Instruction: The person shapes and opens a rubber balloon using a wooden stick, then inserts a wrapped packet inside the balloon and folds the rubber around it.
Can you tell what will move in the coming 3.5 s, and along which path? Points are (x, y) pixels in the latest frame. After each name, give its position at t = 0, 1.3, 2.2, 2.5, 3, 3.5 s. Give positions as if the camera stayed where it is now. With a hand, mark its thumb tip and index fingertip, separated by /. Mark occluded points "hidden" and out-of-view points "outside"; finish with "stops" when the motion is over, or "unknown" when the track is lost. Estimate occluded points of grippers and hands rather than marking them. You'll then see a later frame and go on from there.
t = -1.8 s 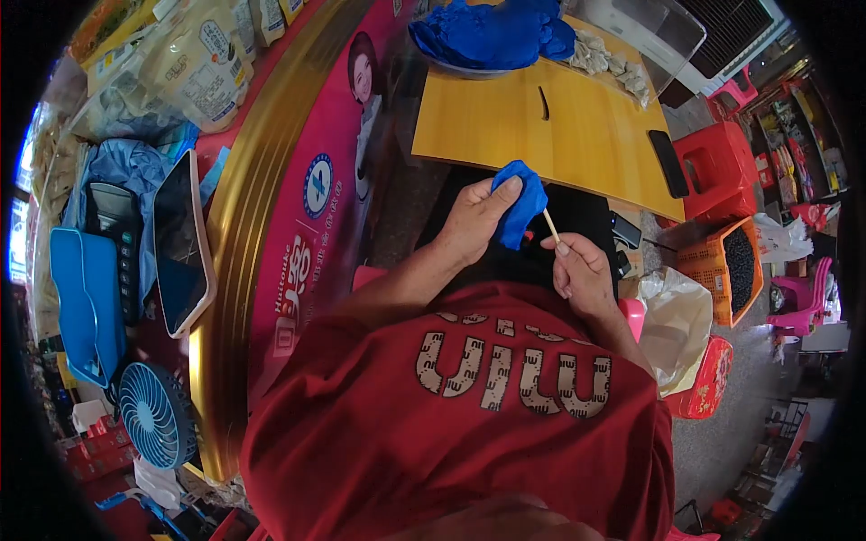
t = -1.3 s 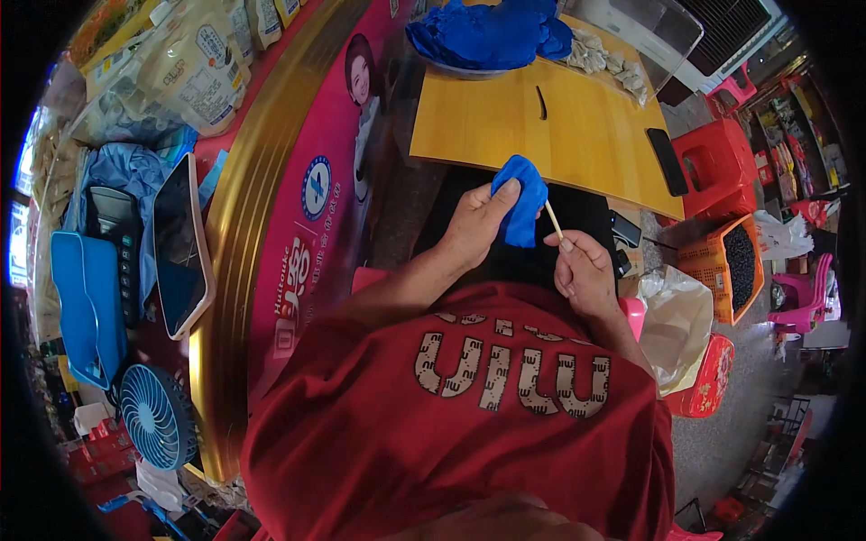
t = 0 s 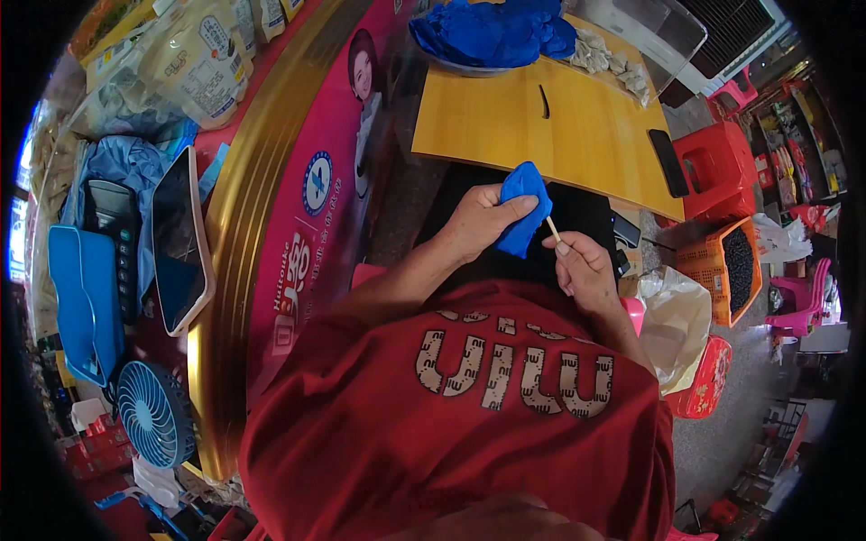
left hand: (533, 202)/(541, 208) (515, 182)/(525, 184) (516, 182)/(529, 189) (516, 185)/(531, 190) (519, 185)/(532, 191) (516, 178)/(528, 181)

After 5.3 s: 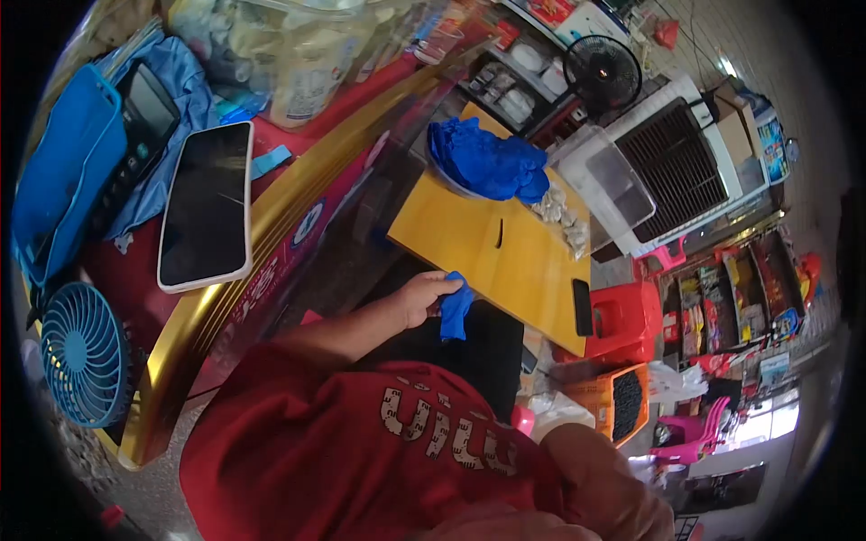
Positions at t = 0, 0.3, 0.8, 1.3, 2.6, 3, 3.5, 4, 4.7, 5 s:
blue balloon-like sleeve: (456, 306) (457, 306) (456, 308) (456, 307) (453, 302) (452, 303) (453, 301) (451, 307) (398, 329) (463, 286)
thin wooden stick: hidden hidden hidden hidden hidden hidden hidden (540, 297) (517, 240) (525, 236)
left hand: (460, 281)/(465, 285) (460, 282)/(466, 284) (461, 284)/(466, 287) (460, 283)/(465, 286) (455, 279)/(461, 282) (458, 279)/(462, 282) (455, 275)/(461, 278) (451, 281)/(454, 286) (393, 309)/(395, 305) (461, 273)/(462, 273)

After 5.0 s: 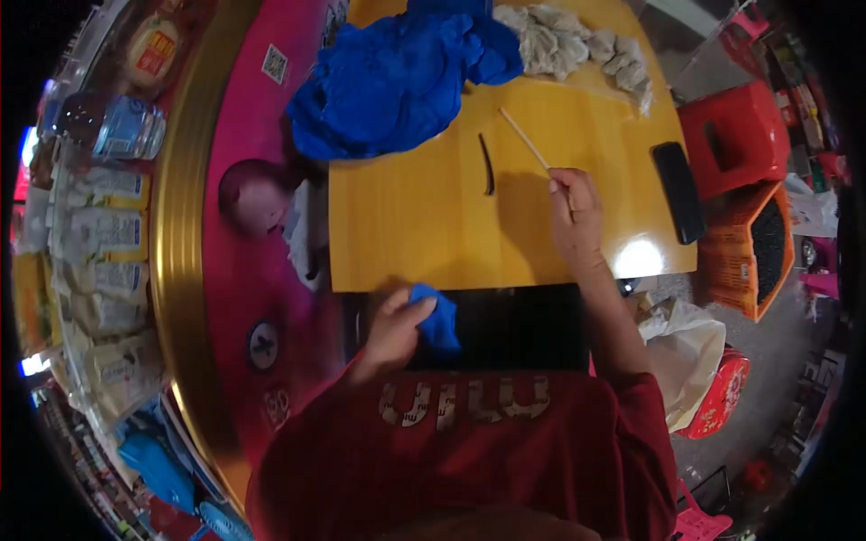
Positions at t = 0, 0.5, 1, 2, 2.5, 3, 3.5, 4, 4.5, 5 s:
blue balloon-like sleeve: (437, 319) (557, 296) (581, 296) (569, 294) (571, 267) (569, 250) (576, 260) (596, 269) (588, 275) (582, 286)
thin wooden stick: (528, 142) (538, 159) stops
left hand: (427, 302)/(433, 296) (554, 276)/(553, 273) (570, 293)/(568, 291) (566, 296)/(558, 294) (557, 271)/(551, 277) (564, 294)/(551, 304) (573, 305)/(566, 303) (567, 306)/(557, 313) (565, 299)/(563, 299) (580, 324)/(572, 334)
right hand: (552, 190)/(554, 177) (559, 305)/(558, 295) (592, 283)/(585, 287) (577, 290)/(572, 292) (582, 299)/(571, 309) (598, 289)/(581, 306) (589, 301)/(577, 313) (610, 270)/(600, 281) (610, 270)/(601, 273) (598, 272)/(590, 280)

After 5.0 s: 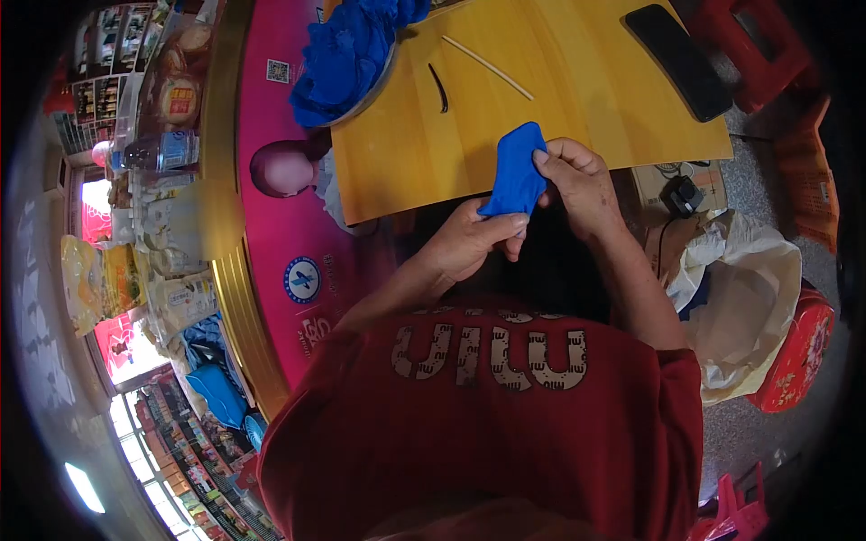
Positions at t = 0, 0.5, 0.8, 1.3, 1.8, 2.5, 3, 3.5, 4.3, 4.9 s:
blue balloon-like sleeve: (518, 170) (515, 180) (456, 131) (441, 137) (453, 142) (449, 344) (418, 346) (444, 349) (430, 372) (456, 364)
crumpled beige packet: hidden outside outside outside (570, 134) (494, 329) (472, 321) (495, 336) (471, 346) (495, 329)
left hand: (521, 214)/(522, 228) (507, 220)/(503, 175) (453, 135)/(457, 131) (436, 136)/(442, 132) (444, 129)/(444, 116) (483, 330)/(468, 313) (439, 330)/(433, 313) (475, 349)/(470, 314) (444, 356)/(443, 335) (484, 358)/(481, 322)
right hand: (539, 152)/(535, 164) (534, 155)/(528, 157) (551, 100)/(546, 97) outside (597, 117)/(579, 96) (523, 311)/(492, 290) (522, 307)/(509, 291) (501, 325)/(496, 309) (495, 332)/(484, 314) (515, 300)/(504, 281)

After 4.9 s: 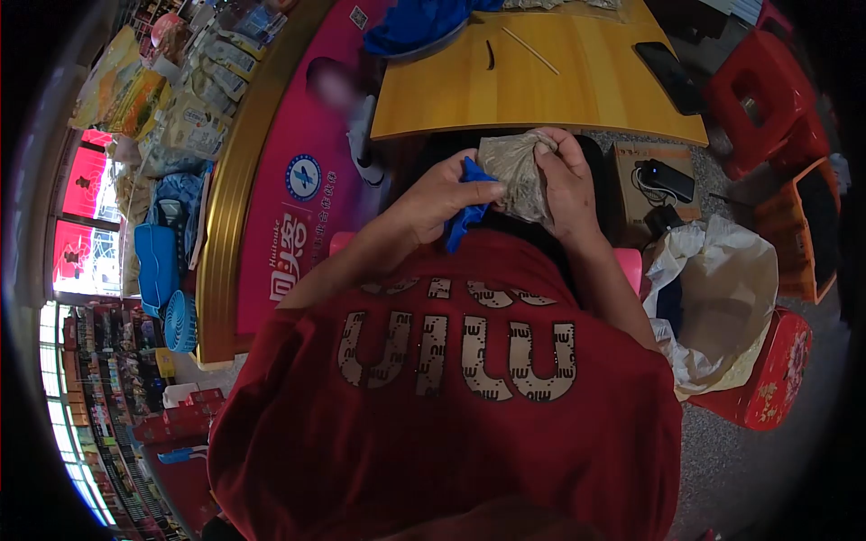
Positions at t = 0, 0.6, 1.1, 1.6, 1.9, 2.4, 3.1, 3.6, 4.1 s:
blue balloon-like sleeve: (470, 206) (463, 202) (465, 212) (461, 203) (457, 175) (450, 176) (460, 175) (469, 186) (472, 184)
crumpled beige packet: (517, 174) (510, 178) (515, 194) (491, 175) (541, 157) (511, 199) (517, 173) (509, 186) (509, 205)
left hand: (506, 187)/(505, 166) (486, 162)/(492, 157) (491, 177)/(492, 177) (470, 153)/(483, 160) (444, 135)/(467, 142) (450, 143)/(457, 138) (457, 145)/(468, 140) (471, 154)/(480, 150) (474, 155)/(479, 146)
right hand: (539, 148)/(531, 133) (532, 159)/(520, 144) (521, 167)/(515, 151) (487, 194)/(490, 148) (542, 151)/(530, 142) (516, 187)/(502, 168) (518, 163)/(512, 155) (500, 178)/(494, 162) (492, 186)/(489, 182)

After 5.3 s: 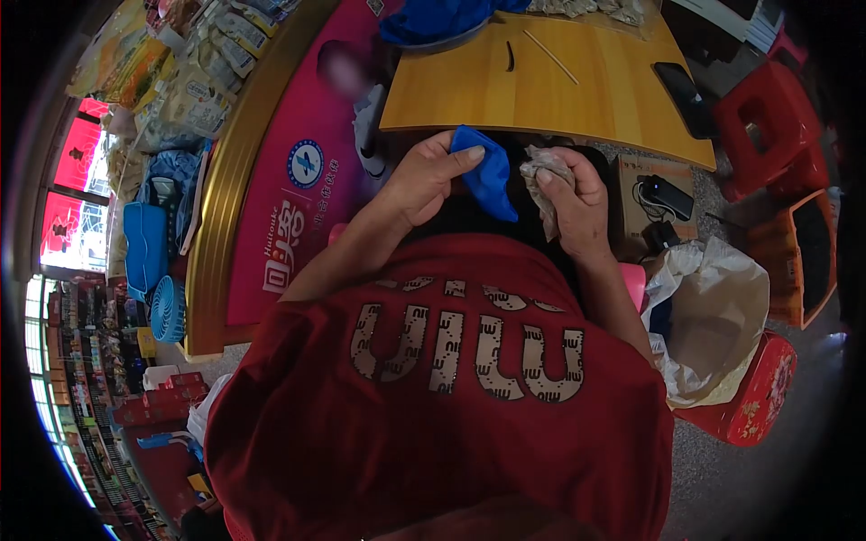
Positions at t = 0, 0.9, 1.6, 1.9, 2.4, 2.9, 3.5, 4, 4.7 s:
blue balloon-like sleeve: (487, 172) (489, 187) (492, 199) (501, 196) (515, 177) (503, 186) (487, 180) (490, 182) (497, 182)
crumpled beige packet: (544, 185) (528, 201) (523, 213) (528, 216) (535, 207) (527, 208) (513, 208) (513, 212) (513, 216)
left hand: (479, 149)/(487, 151) (502, 170)/(499, 162) (497, 168)/(503, 177) (503, 173)/(498, 173) (518, 198)/(510, 197) (514, 191)/(514, 180) (498, 177)/(501, 176) (501, 182)/(502, 182) (505, 187)/(506, 188)
right hand: (544, 175)/(543, 155) (530, 185)/(528, 164) (518, 188)/(523, 182) (521, 192)/(526, 180) (532, 184)/(540, 176) (526, 185)/(531, 173) (525, 179)/(523, 170) (519, 184)/(517, 183) (522, 187)/(524, 184)

